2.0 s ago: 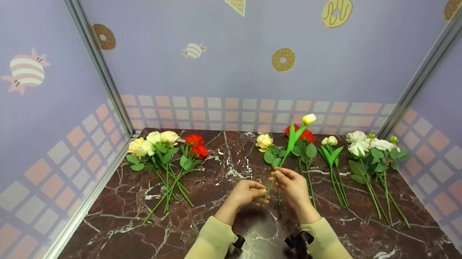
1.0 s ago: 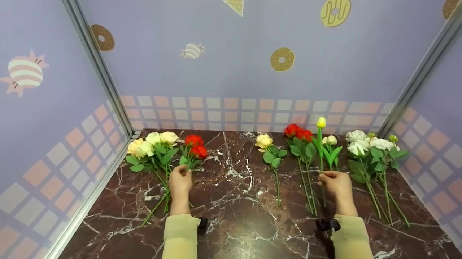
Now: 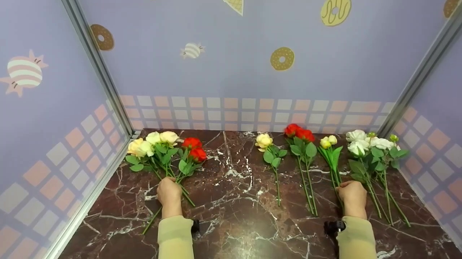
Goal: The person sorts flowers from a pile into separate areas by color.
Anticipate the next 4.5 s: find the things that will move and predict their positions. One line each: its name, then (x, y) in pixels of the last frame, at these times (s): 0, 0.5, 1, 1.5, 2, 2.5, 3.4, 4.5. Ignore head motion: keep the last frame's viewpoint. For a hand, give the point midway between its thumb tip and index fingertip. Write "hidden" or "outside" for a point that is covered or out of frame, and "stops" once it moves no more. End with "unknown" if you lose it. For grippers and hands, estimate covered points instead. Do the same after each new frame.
red rose: (182, 162) (181, 162) (180, 159) (185, 146) (201, 141) (231, 147) (246, 148) (298, 151)
left hand: (172, 179) (174, 179) (171, 175) (184, 163) (208, 159) (237, 165) (245, 168) (178, 165)
right hand: (335, 184) (335, 184) (336, 182) (335, 177) (296, 168) (249, 187) (248, 189) (297, 181)

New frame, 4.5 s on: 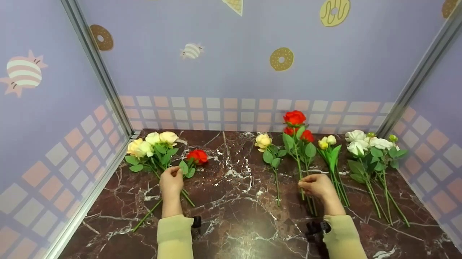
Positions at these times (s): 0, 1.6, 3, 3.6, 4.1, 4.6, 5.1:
red rose: (297, 151) (300, 162) stops
red rose: (184, 176) (180, 182) (186, 156) (215, 153) (230, 156) (236, 158) (244, 153)
left hand: (178, 166) (170, 187) (187, 160) (218, 158) (233, 161) (237, 162) (226, 161)
right hand: (296, 181) (305, 196) unknown

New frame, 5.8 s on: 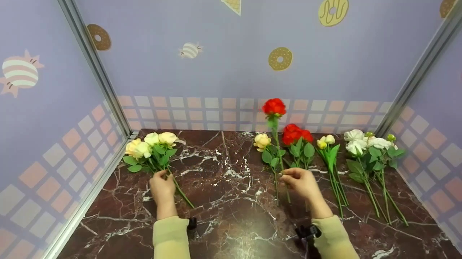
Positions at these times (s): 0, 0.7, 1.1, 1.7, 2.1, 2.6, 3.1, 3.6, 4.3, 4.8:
red rose: (278, 145) (306, 150) (307, 157) (307, 162) stops
pale yellow rose: (165, 161) (165, 161) (165, 163) (172, 163) (170, 159) (172, 150) (191, 141) (225, 139) (240, 145) (260, 147)
left hand: (167, 170) (160, 189) (164, 186) (174, 176) (175, 173) (180, 169) (200, 162) (232, 166) (246, 172) (221, 167)
right hand: (279, 172) (305, 171) (306, 176) (304, 182) (305, 180) (307, 176) (289, 171) (250, 185) (244, 191) (261, 186)

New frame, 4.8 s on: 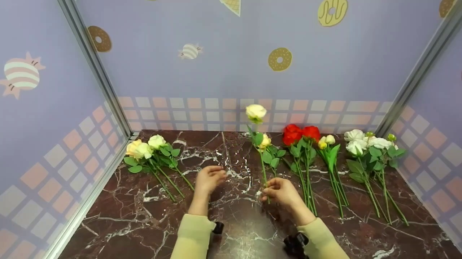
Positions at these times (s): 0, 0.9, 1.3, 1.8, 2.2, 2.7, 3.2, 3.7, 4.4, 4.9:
pale yellow rose: (260, 147) (273, 159) stops
greenish white rose: (170, 162) (168, 165) (167, 166) (168, 167) (178, 166) (184, 159) (197, 148) (224, 144) (240, 148) (237, 153)
left hand: (221, 168) (188, 181) (174, 182) (176, 185) (178, 178) (187, 172) (203, 164) (229, 166) (244, 172) (242, 173)
right hand: (262, 186) (274, 193) (273, 194) (274, 193) (273, 193) (273, 192) (269, 185) (253, 183) (242, 192) (241, 192)

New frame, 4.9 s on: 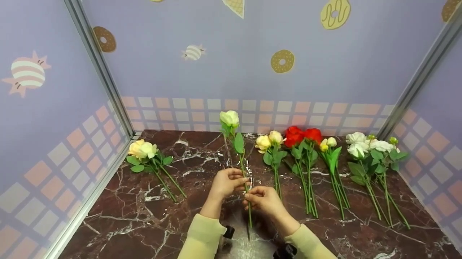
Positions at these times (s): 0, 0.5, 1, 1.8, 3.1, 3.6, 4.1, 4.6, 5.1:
greenish white rose: (239, 153) (237, 155) (239, 159) (236, 164) stops
greenish white rose: (161, 166) (161, 166) (159, 162) (168, 163) (208, 149) (222, 148) (233, 151) (244, 159) (242, 163)
left hand: (244, 173) (211, 167) (167, 167) (176, 172) (215, 165) (226, 165) (212, 164) (170, 163) (156, 174)
right hand: (242, 193) (241, 185) (243, 185) (238, 191) (227, 180) (224, 182) (232, 183) (241, 187) (241, 192)

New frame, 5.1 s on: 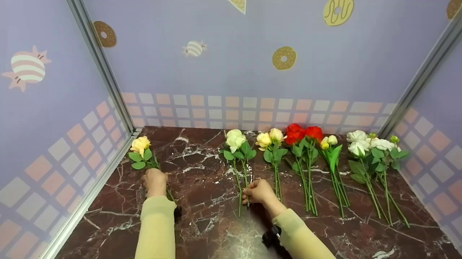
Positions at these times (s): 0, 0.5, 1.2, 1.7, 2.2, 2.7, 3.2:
peach yellow rose: (152, 163) (155, 162) (166, 161) (174, 147) (203, 143) (229, 140) (242, 143)
left hand: (156, 171) (158, 176) (175, 168) (184, 159) (210, 158) (234, 162) (239, 163)
right hand: (241, 189) (241, 192) (241, 192) (241, 188) (229, 178) (231, 180) (243, 180)

